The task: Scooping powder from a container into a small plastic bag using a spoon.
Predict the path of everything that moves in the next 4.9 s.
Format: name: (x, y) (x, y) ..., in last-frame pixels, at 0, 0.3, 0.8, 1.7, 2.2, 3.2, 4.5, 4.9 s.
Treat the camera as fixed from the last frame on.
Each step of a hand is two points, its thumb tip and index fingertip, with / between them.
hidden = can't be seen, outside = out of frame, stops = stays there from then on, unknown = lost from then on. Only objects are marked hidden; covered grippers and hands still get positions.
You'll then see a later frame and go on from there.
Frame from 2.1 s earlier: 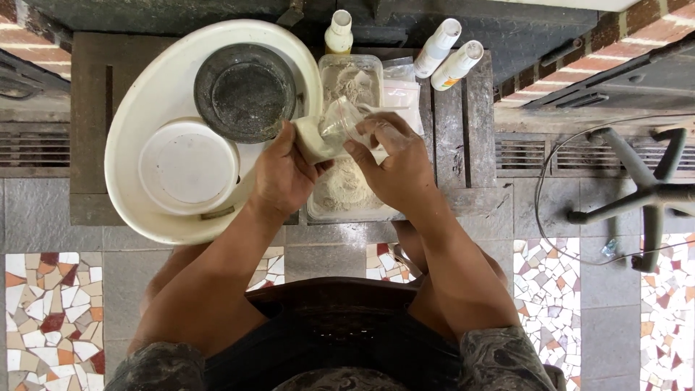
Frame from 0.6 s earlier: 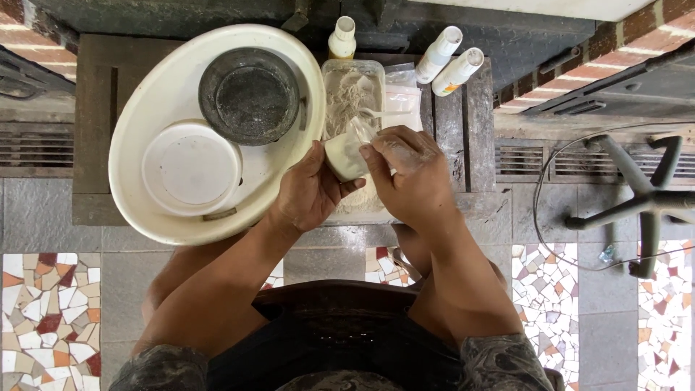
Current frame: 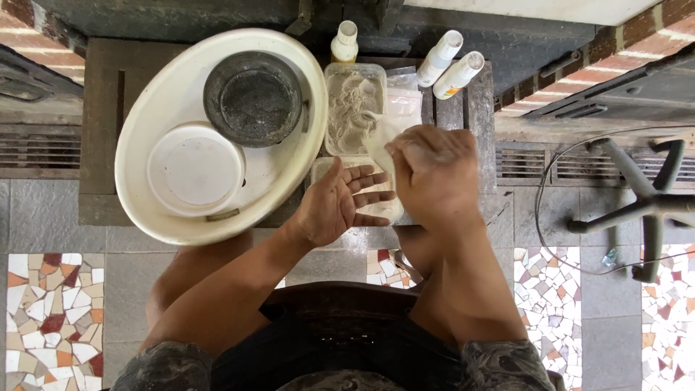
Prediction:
small clear zip bag of powder: (383, 147) (365, 157) (357, 152) (306, 99) (316, 107) (314, 112) (324, 128) (324, 128)
white plastic spoon: (382, 117) (382, 117) (382, 117) (383, 118) (388, 115) (388, 109) (408, 114) (383, 126)
left hand: (336, 156)/(374, 170) (330, 152)/(373, 152) (323, 145)/(349, 138) (259, 102)/(284, 98) (274, 107)/(296, 106) (270, 110)/(296, 110) (282, 115)/(305, 117) (284, 117)/(308, 117)
right hand: (391, 140)/(397, 155) (379, 145)/(386, 160) (369, 148)/(376, 157) (385, 119)/(383, 118) (403, 112)/(395, 117) (406, 109)/(396, 107) (465, 108)/(443, 116) (425, 126)/(410, 136)

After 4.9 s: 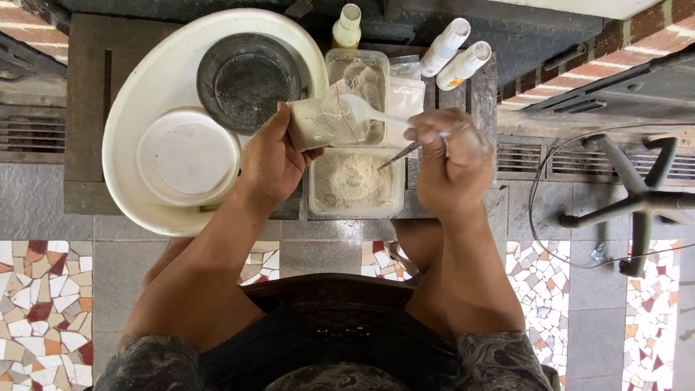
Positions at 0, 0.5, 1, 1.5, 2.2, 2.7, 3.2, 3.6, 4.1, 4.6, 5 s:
small clear zip bag of powder: (324, 118) (321, 117) (309, 107) (313, 109) (314, 112) stops
white plastic spoon: (389, 118) (404, 114) (395, 109) (398, 107) (407, 98) (416, 101) (382, 121) (414, 91) (398, 105) (395, 105) (413, 95)
left hand: (282, 105)/(307, 106) (278, 102)/(306, 104) (263, 94)/(293, 98) (266, 97)/(296, 101) (270, 96)/(298, 102) (275, 100)/(302, 106) (281, 102)/(306, 106) (273, 97)/(299, 104) (274, 98)/(301, 104) stops
right hand: (432, 119)/(416, 129) (460, 124)/(439, 132) (421, 107)/(408, 103) (421, 107)/(407, 103) (437, 100)/(422, 95) (486, 102)/(457, 106) (412, 129)/(399, 130) (459, 96)/(440, 103) (419, 104)/(409, 102) (414, 107)/(403, 104) (446, 96)/(428, 93)

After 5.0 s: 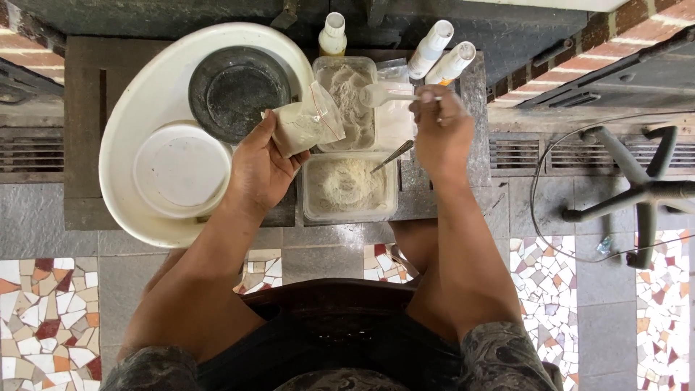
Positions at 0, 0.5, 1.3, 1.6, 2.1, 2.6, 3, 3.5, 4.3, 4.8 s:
white plastic spoon: (400, 97) (401, 105) (367, 121) (378, 121) (381, 108) (385, 108) (388, 106) (378, 110) (409, 96) (392, 105)
left hand: (265, 110)/(292, 114) (268, 111)/(294, 115) (270, 112)/(296, 115) (263, 111)/(294, 114) (245, 104)/(281, 107) (246, 104)/(283, 107) (248, 105)/(284, 108) (248, 105)/(284, 107) (265, 115)/(291, 115) (268, 115)/(293, 114)
right hand: (432, 96)/(415, 94) (466, 97)/(441, 104) (411, 124)/(394, 131) (421, 123)/(402, 126) (405, 107)/(394, 105) (408, 111)/(395, 103) (409, 105)/(397, 104) (396, 110)/(386, 108) (467, 91)/(444, 95) (441, 99)/(422, 109)

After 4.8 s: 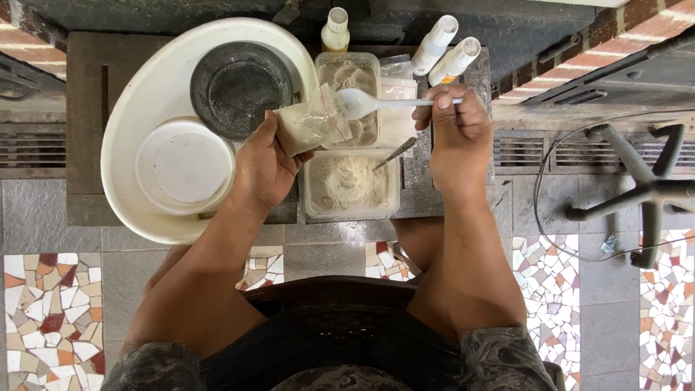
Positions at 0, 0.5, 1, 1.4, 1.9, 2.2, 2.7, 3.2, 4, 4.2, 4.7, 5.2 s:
white plastic spoon: (394, 102) (379, 112) (376, 107) (381, 104) (381, 104) (385, 104) (382, 103) (405, 91) (390, 106) (366, 116) (403, 101) (383, 112)
right hand: (445, 96)/(425, 106) (422, 115)/(408, 120) (400, 105)/(391, 105) (401, 109)/(388, 104) (401, 111)/(387, 108) (405, 109)/(391, 104) (400, 106)/(390, 101) (444, 92)/(424, 90) (437, 103)/(414, 111) (400, 121)/(386, 128) (466, 111)/(440, 112) (387, 113)/(400, 87)

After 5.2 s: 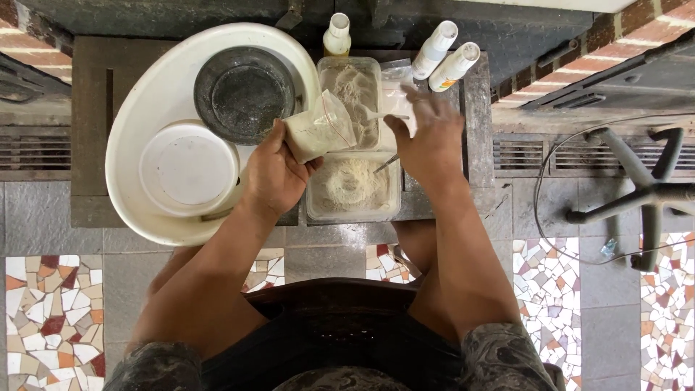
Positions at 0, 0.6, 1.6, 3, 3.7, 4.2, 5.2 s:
small clear zip bag of powder: (319, 128) (327, 135) (349, 140) (353, 145) (341, 117) (307, 100) (312, 104)
left hand: (275, 119)/(304, 118) (283, 125)/(317, 125) (273, 117)/(290, 133) (300, 129)/(347, 133) (292, 120)/(318, 112) (258, 95)/(288, 91) (270, 103)/(288, 98)
right hand: (389, 116)/(402, 91) (342, 147)/(349, 135) (353, 127)/(360, 131) (366, 139)/(378, 143) (410, 98)/(416, 92) (384, 116)/(378, 112) (397, 107)/(391, 102)

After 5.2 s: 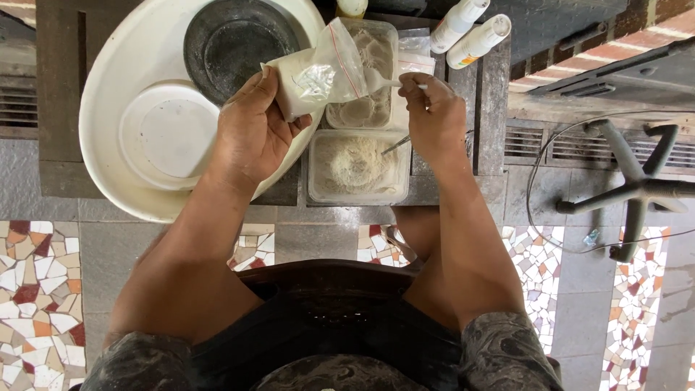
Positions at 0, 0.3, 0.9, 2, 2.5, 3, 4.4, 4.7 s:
small clear zip bag of powder: (318, 74) (317, 76) (325, 90) (333, 98) (329, 94) (310, 80) stops
white plastic spoon: (392, 84) (391, 84) (451, 70) (403, 108) (440, 91) (398, 84) (388, 94) (388, 96)
left hand: (271, 70)/(291, 65) (268, 71)/(294, 64) (276, 76)/(300, 74) (284, 82)/(306, 81) (276, 78)/(303, 78) (257, 71)/(285, 64) (258, 72)/(287, 64) (257, 73)/(285, 74)
right hand: (410, 84)/(404, 78) (410, 88)/(402, 77) (509, 69)/(500, 74) (437, 114)/(424, 121) (502, 95)/(476, 97) (419, 85)/(410, 80) (404, 95)/(395, 88) (403, 100)/(393, 96)

